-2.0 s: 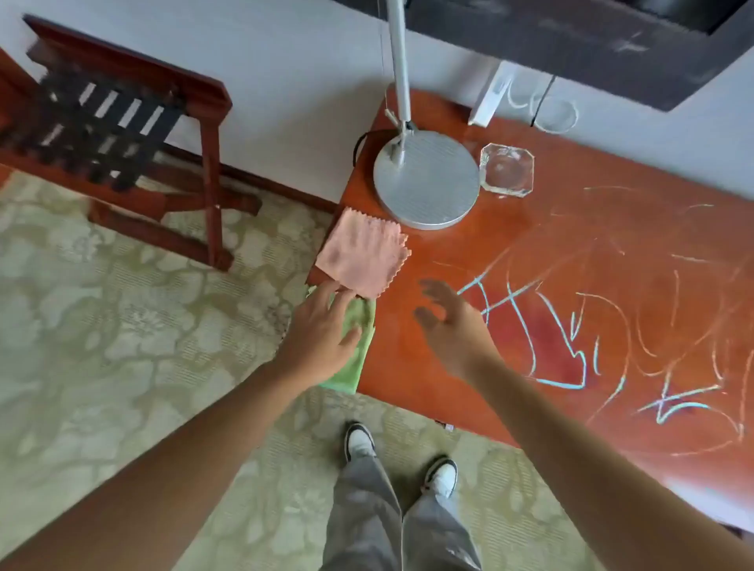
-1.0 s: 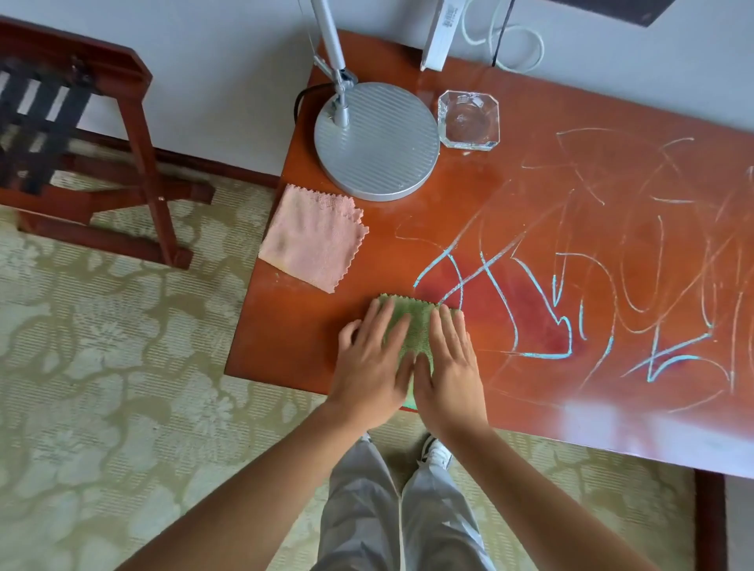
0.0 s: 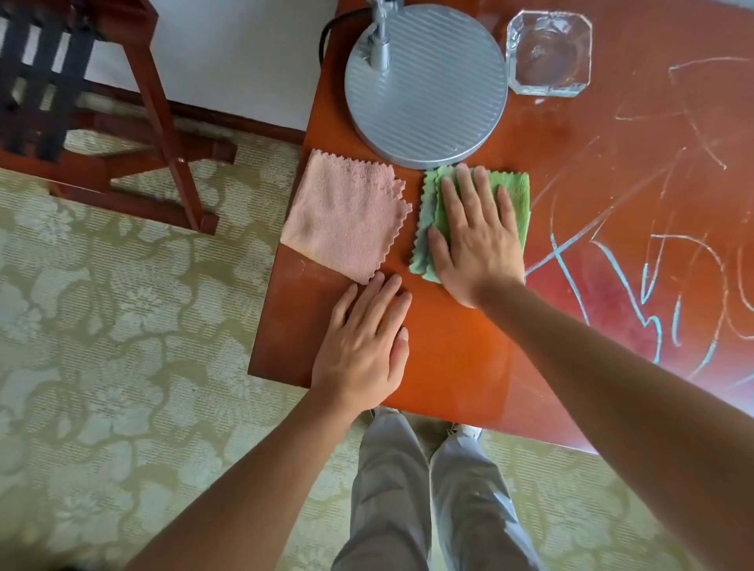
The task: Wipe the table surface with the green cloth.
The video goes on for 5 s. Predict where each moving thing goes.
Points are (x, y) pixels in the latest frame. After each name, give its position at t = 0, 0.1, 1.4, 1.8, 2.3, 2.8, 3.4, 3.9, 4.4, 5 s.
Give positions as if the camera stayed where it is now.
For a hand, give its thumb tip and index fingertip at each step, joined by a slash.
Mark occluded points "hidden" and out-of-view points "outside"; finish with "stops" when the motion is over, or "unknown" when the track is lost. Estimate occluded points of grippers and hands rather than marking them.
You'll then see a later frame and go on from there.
green cloth: (472, 225) (472, 227) (542, 236) (541, 326) (579, 178) (528, 177) (534, 332) (592, 159) (580, 253) (587, 400)
left hand: (399, 323)/(399, 290) (398, 322)/(398, 289) (464, 291)/(462, 255) (467, 289)/(462, 251) (463, 290)/(461, 253) (463, 290)/(458, 248) (468, 295)/(461, 259) (461, 295)/(462, 263) (465, 295)/(463, 260) (471, 297)/(462, 258)
right hand: (433, 226)/(452, 178) (432, 228)/(451, 179) (497, 234)/(516, 187) (498, 323)/(515, 274) (537, 173)/(560, 131) (486, 174)/(503, 129) (491, 330)/(506, 281) (552, 153)/(575, 110) (539, 245)/(565, 201) (541, 386)/(568, 342)

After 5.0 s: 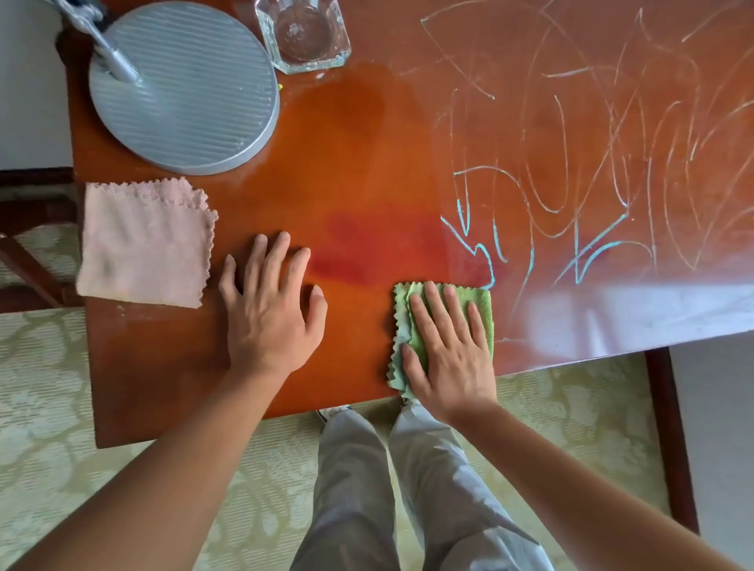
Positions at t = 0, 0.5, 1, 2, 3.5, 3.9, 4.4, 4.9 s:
green cloth: (442, 339) (446, 245) (457, 318) (460, 180) (518, 306) (524, 243) (514, 289) (511, 184)
left hand: (313, 284)/(297, 249) (311, 285)/(295, 250) (317, 278)/(312, 247) (399, 247)/(397, 212) (447, 268)/(445, 230) stops
right hand: (407, 341)/(418, 292) (410, 246)/(422, 199) (423, 319)/(437, 271) (426, 183)/(436, 139) (482, 300)/(499, 256) (490, 237)/(507, 195) (479, 285)/(494, 242) (481, 181)/(491, 141)

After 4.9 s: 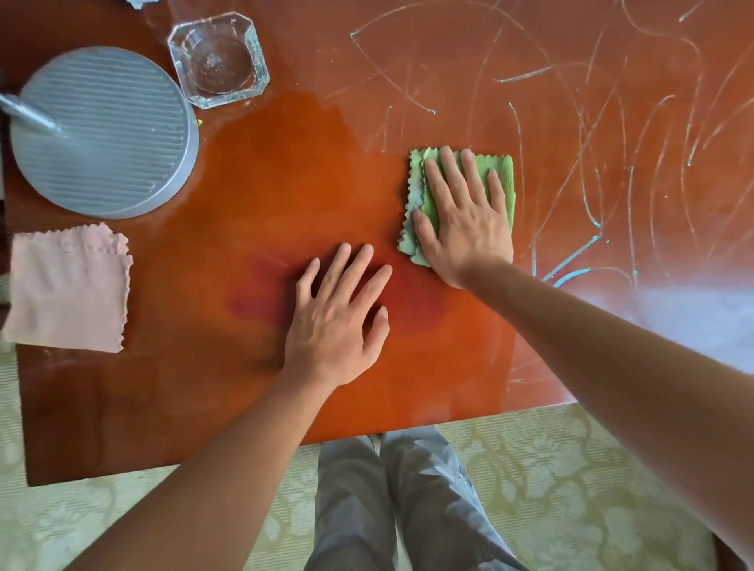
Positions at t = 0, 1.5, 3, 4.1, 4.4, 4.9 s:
green cloth: (457, 208) (423, 176) (381, 137) (335, 94) (329, 64) (428, 108)
left hand: (379, 303)/(382, 263) (350, 230)/(338, 192) (346, 229)/(338, 196) (347, 232)/(337, 193) (347, 232)/(338, 193) (362, 207)/(358, 174)
right hand: (419, 207)/(436, 160) (382, 178)/(396, 128) (339, 145)/(342, 101) (291, 101)/(294, 58) (281, 62)/(288, 22) (388, 115)/(387, 75)

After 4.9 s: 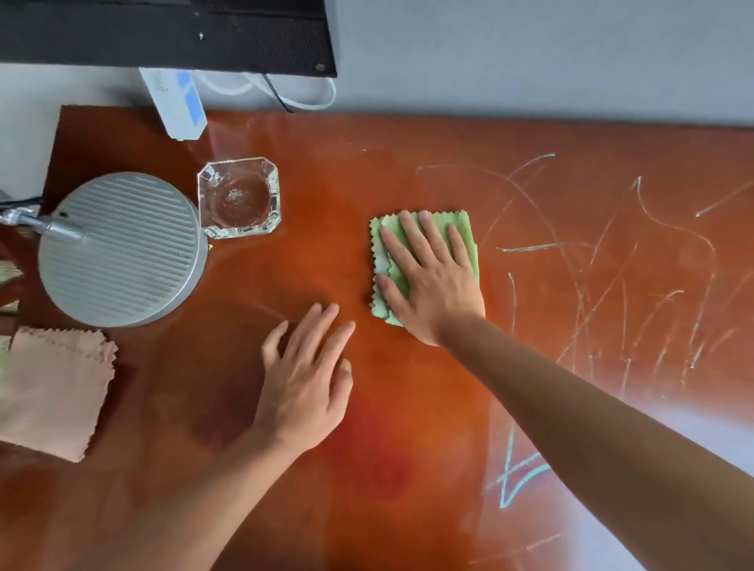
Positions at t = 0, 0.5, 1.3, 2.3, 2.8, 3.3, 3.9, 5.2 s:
green cloth: (424, 267) (431, 188) (356, 168) (502, 269) (534, 173) (515, 177) (550, 315) (542, 304)
left hand: (341, 357)/(345, 320) (379, 314)/(371, 274) (379, 316)/(372, 277) (391, 315)/(385, 272) (450, 311)/(443, 269) (447, 310)/(443, 269) (455, 314)/(443, 267) (457, 311)/(443, 263)
right hand: (382, 272)/(391, 227) (388, 186)/(399, 147) (317, 178)/(306, 142) (462, 261)/(484, 216) (494, 163)/(513, 126) (480, 173)/(489, 133) (510, 304)/(530, 263) (503, 289)/(526, 247)

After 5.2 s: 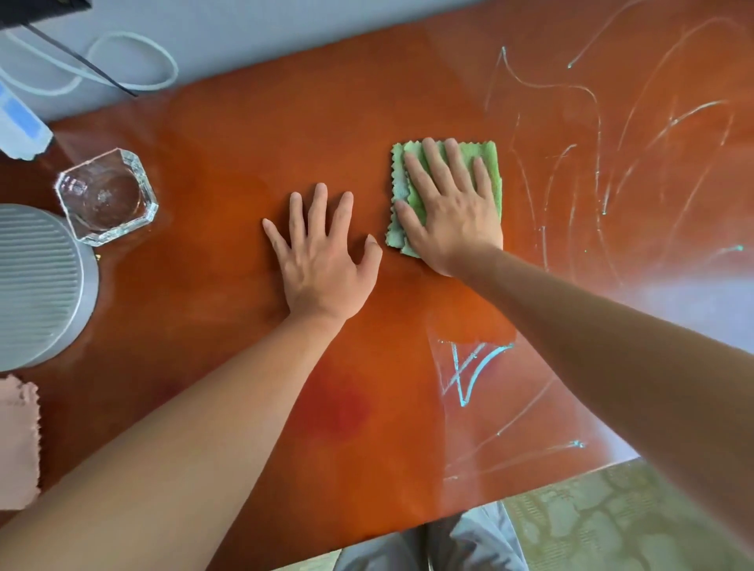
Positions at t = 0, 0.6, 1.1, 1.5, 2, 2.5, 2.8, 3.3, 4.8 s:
green cloth: (445, 200) (459, 402) (460, 401) (489, 356) (501, 286) (461, 435) (478, 444) (585, 422) (555, 317)
left hand: (368, 235)/(342, 195) (393, 356)/(389, 312) (394, 356)/(390, 312) (391, 356)/(388, 311) (393, 356)/(389, 312) (392, 354)/(389, 308) (394, 356)/(388, 312) (503, 349)/(498, 301) (497, 352)/(494, 309)
right hand: (400, 196)/(414, 151) (413, 404)/(425, 348) (415, 407)/(424, 349) (445, 364)/(452, 307) (457, 289)/(471, 237) (417, 446)/(425, 384) (433, 457)/(439, 394) (539, 423)/(547, 365) (507, 326)/(510, 272)

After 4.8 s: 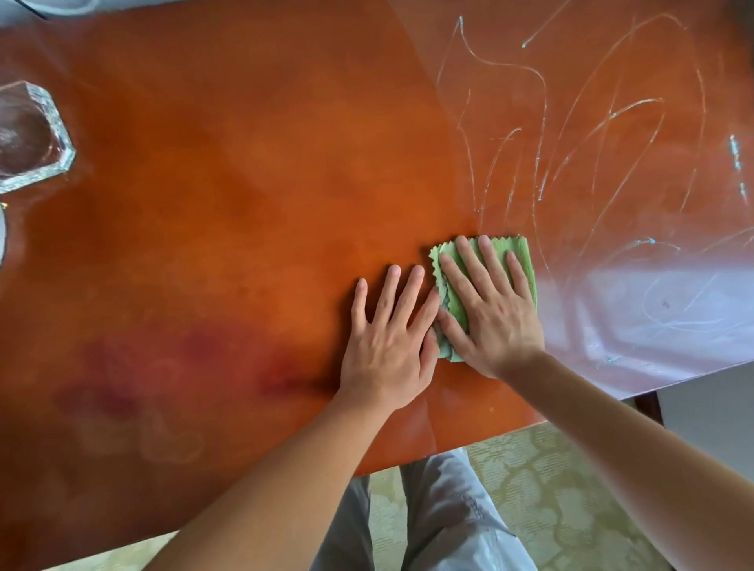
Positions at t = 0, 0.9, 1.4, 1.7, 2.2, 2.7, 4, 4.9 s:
green cloth: (484, 298) (475, 233) (467, 179) (465, 165) (478, 191) (456, 113) (461, 107) (383, 13)
left hand: (429, 328)/(431, 287) (418, 237)/(410, 190) (408, 185)/(403, 146) (409, 185)/(403, 149) (410, 182)/(401, 145) (409, 184)/(398, 147) (394, 121)/(379, 83) (395, 127)/(379, 93)
right hand: (441, 304)/(449, 252) (435, 241)/(436, 191) (426, 185)/(430, 137) (424, 171)/(429, 119) (437, 195)/(446, 144) (413, 119)/(419, 68) (418, 114)/(425, 62) (345, 19)/outside

